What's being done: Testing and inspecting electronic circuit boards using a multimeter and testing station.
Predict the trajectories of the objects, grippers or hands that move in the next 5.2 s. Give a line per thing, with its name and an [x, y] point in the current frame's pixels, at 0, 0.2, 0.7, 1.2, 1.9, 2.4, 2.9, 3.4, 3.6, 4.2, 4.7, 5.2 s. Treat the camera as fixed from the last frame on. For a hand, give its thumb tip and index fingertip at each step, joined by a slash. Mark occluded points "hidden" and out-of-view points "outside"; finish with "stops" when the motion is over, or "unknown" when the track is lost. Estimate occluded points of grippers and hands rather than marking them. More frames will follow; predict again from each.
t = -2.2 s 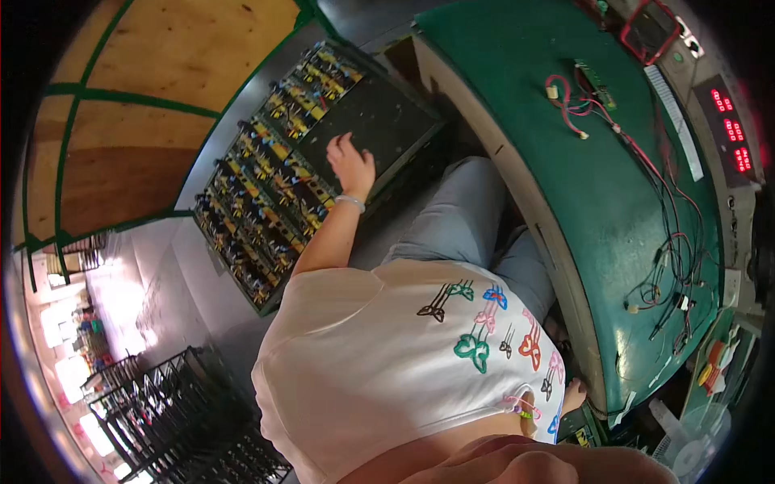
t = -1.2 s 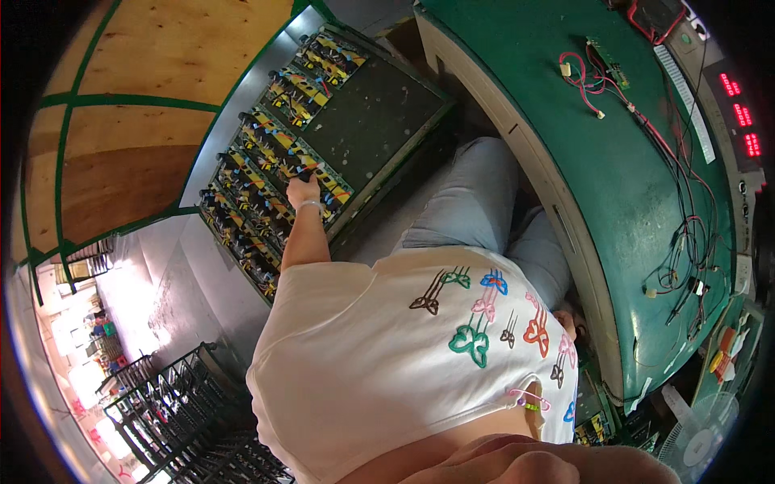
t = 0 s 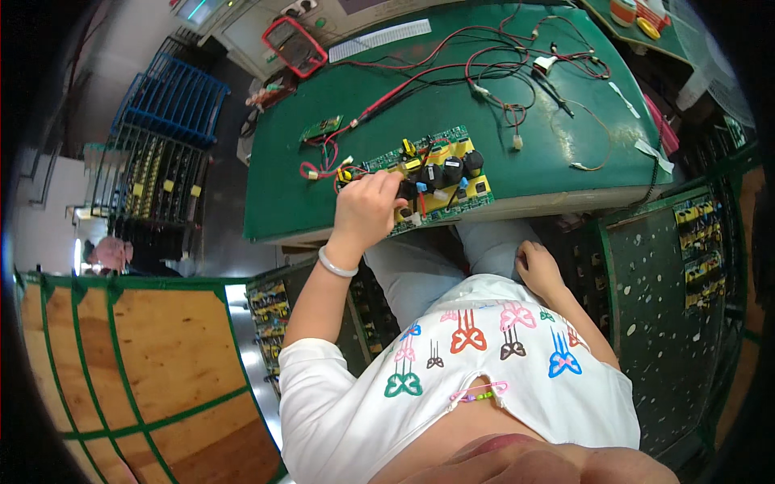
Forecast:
large circuit board with black capacitors: [421, 183] [437, 162] [448, 151] [446, 155] [441, 163] [441, 164] [443, 164] [442, 160] [442, 161] [446, 156] [449, 154] [463, 152]
test cable with white plug: [517, 142] [517, 142] [517, 142] [517, 142] hidden hidden hidden hidden hidden [517, 140] [470, 57] [473, 57]
left hand: [404, 199]/[399, 176] [421, 178]/[419, 157] [432, 172]/[430, 148] [410, 148]/[416, 145] [389, 139]/[389, 140] [369, 122]/[373, 127] [389, 131]/[382, 122] [430, 170]/[424, 149] [433, 170]/[424, 150] [434, 170]/[423, 149] [434, 123]/[429, 109] [438, 71]/[434, 65]
right hand: [519, 261]/[522, 256] [515, 258]/[519, 255] [510, 250]/[515, 248] [485, 253]/[487, 252] [449, 144]/[444, 142] [461, 96]/[469, 95] [465, 101]/[471, 95] [456, 94]/[451, 91] [449, 88]/[452, 88] [531, 144]/[522, 137] [473, 51]/[466, 50] [475, 53]/[462, 52]

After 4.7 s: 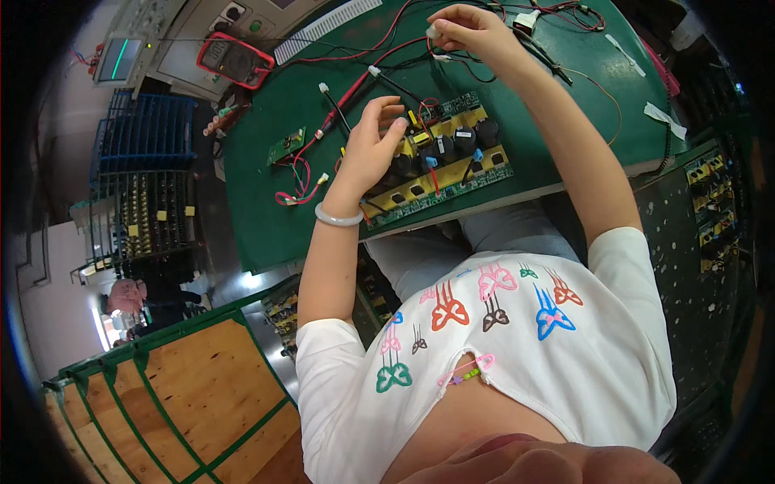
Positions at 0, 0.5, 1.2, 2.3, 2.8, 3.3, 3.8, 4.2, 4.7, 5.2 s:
large circuit board with black capacitors: [431, 157] [445, 155] [459, 147] [454, 148] [452, 150] [431, 154] stops
small green display board with pink wires: [286, 146] [286, 146] [286, 146] [286, 146] [286, 146] [286, 146] [285, 147] [298, 131] [301, 147] [299, 147]
test cable with white plug: [434, 31] [448, 28] [451, 25] [444, 34] [441, 40] [457, 26] [455, 33] stops
left hand: [407, 118]/[399, 100] [399, 55]/[393, 46] [391, 46]/[388, 31] [419, 58]/[417, 58] [422, 61]/[422, 61] [399, 64]/[392, 46] [311, 197]/[310, 183] [330, 145]/[331, 138] [394, 141]/[396, 135] [399, 141]/[402, 135]
right hand: [437, 21]/[428, 21] [439, 23]/[424, 24] [439, 32]/[422, 21] [431, 40]/[420, 35] [429, 49]/[419, 46] [464, 22]/[458, 18] [461, 30]/[455, 28] stops

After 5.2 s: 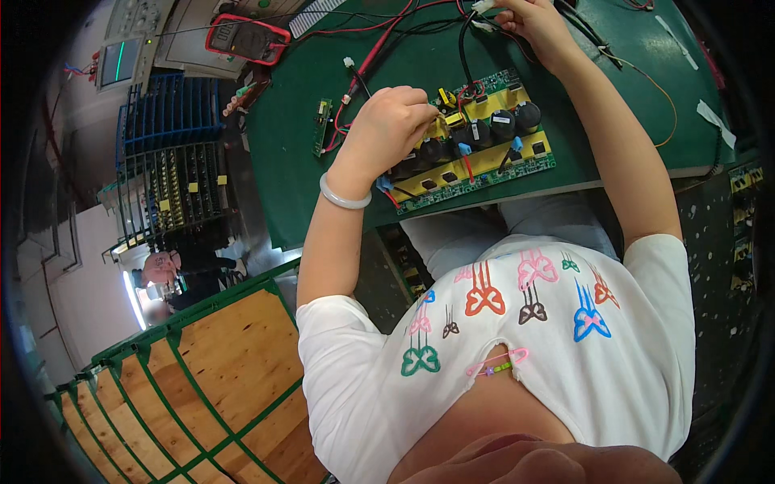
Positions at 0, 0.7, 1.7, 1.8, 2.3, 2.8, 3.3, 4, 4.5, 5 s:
test cable with white plug: [486, 5] [555, 29] stops
oscilloscope probe with yellow ground lead: [599, 45] [599, 45] [605, 39] [606, 38] [615, 101] [637, 92] [582, 157] [580, 173] stops
left hand: [430, 121]/[433, 114] [435, 163]/[424, 134] [438, 152]/[422, 127] [439, 152]/[421, 127] [552, 240]/[559, 156] [498, 235]/[510, 230] [484, 196]/[477, 189] [500, 188]/[497, 179] [502, 187]/[498, 178] [506, 184]/[499, 175]
right hand: outside outside [589, 19]/outside [594, 27]/[600, 6] [595, 81]/[601, 82] [633, 79]/[628, 71] [546, 171]/[554, 157] [539, 173]/[550, 164] [539, 172]/[549, 167] [541, 166]/[553, 163]

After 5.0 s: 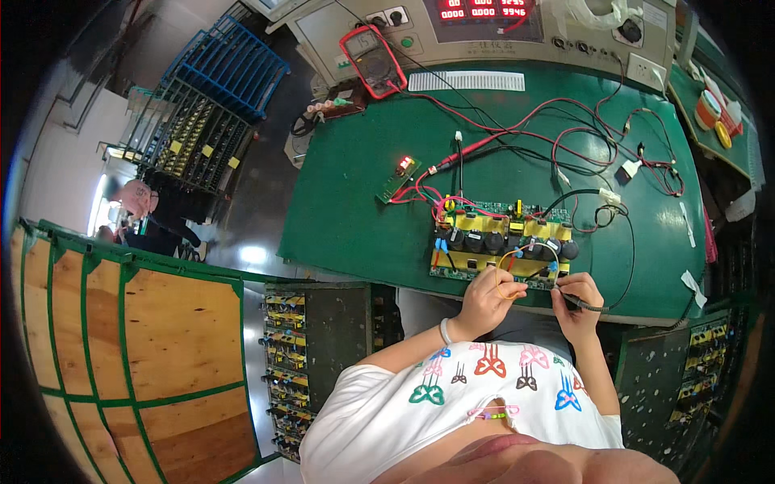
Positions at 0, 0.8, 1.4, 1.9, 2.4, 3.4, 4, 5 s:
oscilloscope probe with yellow ground lead: [575, 302] [576, 296] [591, 302] [587, 303] [592, 297] [601, 201] [602, 203] [579, 200]
right hand: [553, 289]/[565, 289] [555, 288]/[565, 287] [575, 291]/[581, 293] [570, 289]/[578, 291] [574, 285]/[580, 289] [580, 208]/[588, 206] [581, 208]/[588, 205] [557, 210]/[569, 202]

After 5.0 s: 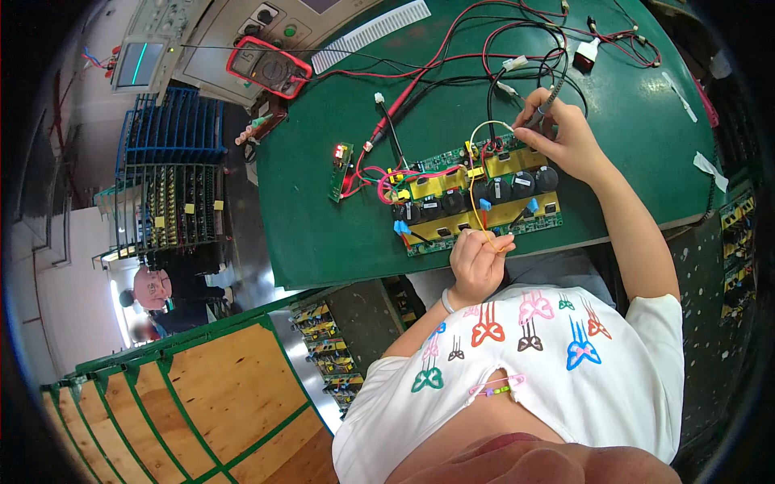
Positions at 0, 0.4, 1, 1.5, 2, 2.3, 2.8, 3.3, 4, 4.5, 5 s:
oscilloscope probe with yellow ground lead: [541, 110] [541, 115] [549, 109] [602, 76] [594, 33] [592, 30] [593, 33] [593, 30] stops
left hand: [512, 242]/[510, 236] [512, 243]/[510, 237] [513, 239]/[510, 233] [553, 256]/[553, 246] [606, 243]/[603, 234] [513, 171]/[513, 152] [468, 152]/[468, 149] [385, 182]/[377, 179] [388, 186]/[381, 185] [387, 184]/[386, 188] [389, 184]/[388, 187]
right hand: [520, 132]/[530, 117] [521, 130]/[532, 116] [528, 122]/[536, 107] [592, 68]/[597, 56] [577, 53]/[588, 35] [577, 56]/[587, 35] [578, 57]/[587, 36] [579, 57]/[587, 36] [585, 55]/[594, 34] stops

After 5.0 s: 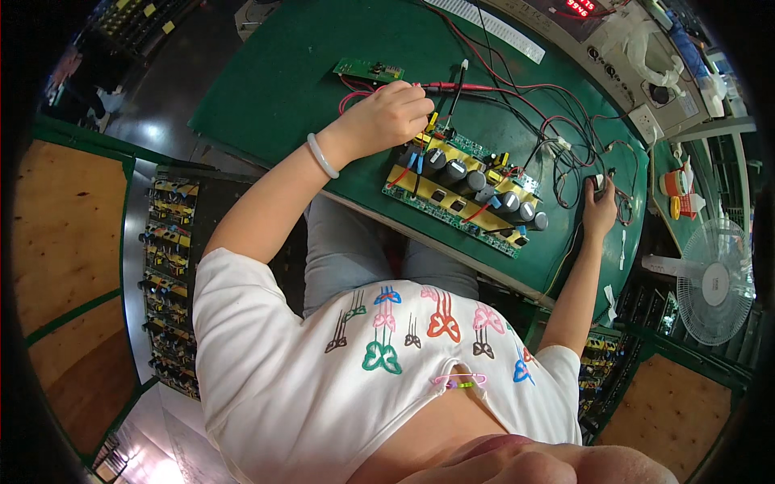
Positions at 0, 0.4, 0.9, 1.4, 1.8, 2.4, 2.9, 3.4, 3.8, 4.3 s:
large circuit board with black capacitors: [465, 185] [465, 185] [465, 185] [465, 185] [463, 186] [472, 193] [467, 188] [479, 193] stops
test cable with white plug: [564, 144] [564, 144] [564, 144] [564, 144] [553, 138] [550, 129] [557, 129] [541, 128] [541, 131] [536, 134]
oscilloscope probe with yellow ground lead: [609, 177] [608, 176] [607, 176] [571, 151] [559, 143] [559, 137] [561, 138] [552, 133] stops
left hand: [412, 123]/[409, 123] [409, 125]/[411, 122] [407, 123]/[407, 123] [436, 93]/[432, 91] [483, 101]/[484, 82] [530, 127]/[518, 131] [506, 108]/[507, 87] [511, 122]/[509, 113] [509, 123]/[506, 117] [506, 125]/[501, 120]
right hand: [589, 181]/[606, 177] [589, 180]/[606, 176] [586, 179]/[602, 176] [564, 151]/[569, 138] [549, 144]/[554, 132] [543, 134]/[551, 126] [548, 131]/[553, 122] [531, 131]/[534, 120] [530, 134]/[535, 122] [525, 139]/[530, 127]

